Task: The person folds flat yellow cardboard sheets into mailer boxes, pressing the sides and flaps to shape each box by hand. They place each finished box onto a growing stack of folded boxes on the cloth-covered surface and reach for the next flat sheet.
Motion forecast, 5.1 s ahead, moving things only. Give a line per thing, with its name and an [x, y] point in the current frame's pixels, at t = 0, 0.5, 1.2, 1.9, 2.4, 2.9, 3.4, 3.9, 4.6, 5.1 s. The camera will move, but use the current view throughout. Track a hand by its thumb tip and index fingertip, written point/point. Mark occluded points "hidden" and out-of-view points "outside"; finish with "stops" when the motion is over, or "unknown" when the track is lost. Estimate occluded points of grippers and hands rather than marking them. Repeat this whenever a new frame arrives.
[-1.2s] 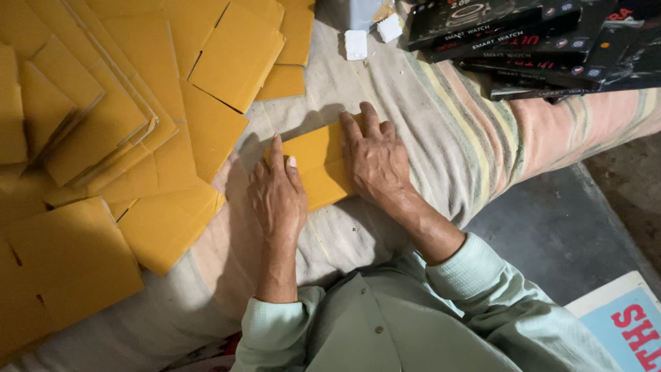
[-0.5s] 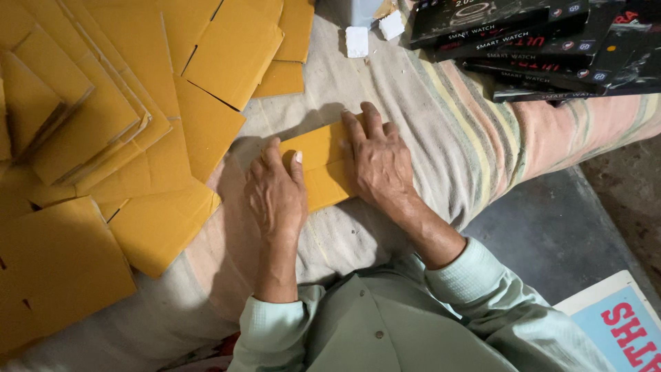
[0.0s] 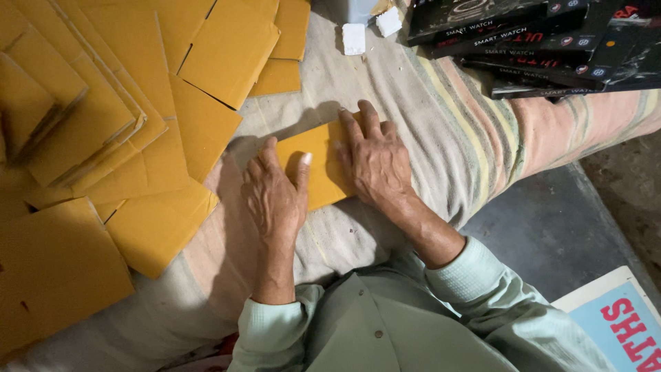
left hand: [303, 158]/[271, 141] [294, 156]/[271, 139] [292, 153]/[271, 138] [299, 156]/[271, 142] [289, 155]/[271, 139] [286, 154]/[271, 139] [300, 157]/[271, 142] [301, 158]/[272, 140] [311, 160]/[270, 142] [293, 148]/[269, 141]
right hand: [339, 149]/[346, 110] [340, 143]/[346, 107] [334, 147]/[346, 110] [329, 153]/[348, 112] [338, 144]/[345, 110] [332, 149]/[346, 109] [324, 160]/[346, 112] [329, 155]/[344, 109] [329, 150]/[347, 110] [339, 135]/[346, 110]

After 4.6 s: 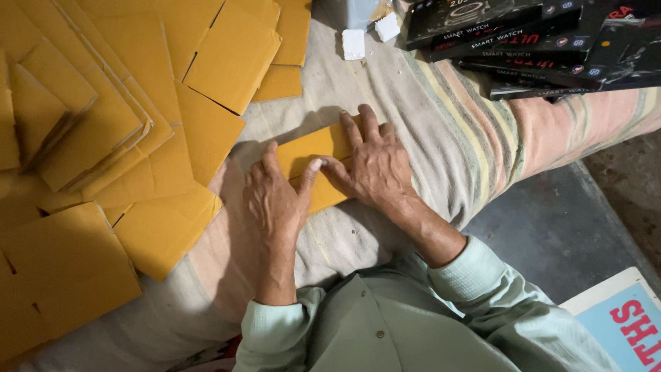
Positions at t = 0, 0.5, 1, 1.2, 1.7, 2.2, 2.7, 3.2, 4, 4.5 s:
folded yellow cardboard box: [321, 167] [320, 166] [321, 166] [319, 166] [320, 167] [320, 167] [319, 172] [345, 166] hidden hidden
left hand: [312, 164]/[272, 146] [295, 152]/[272, 145] [298, 153]/[272, 146] [295, 153]/[272, 145] [288, 154]/[273, 144] [310, 159]/[273, 149] [308, 164]/[249, 148] [233, 185]/[252, 149] [235, 160]/[240, 152] [242, 142]/[248, 137]
right hand: [330, 154]/[348, 114] [340, 138]/[346, 114] [323, 153]/[351, 117] [328, 147]/[350, 116] [332, 142]/[348, 115] [327, 152]/[350, 117] [336, 153]/[353, 115] [391, 153]/[392, 124] [245, 291]/[232, 269] [347, 152]/[348, 145]

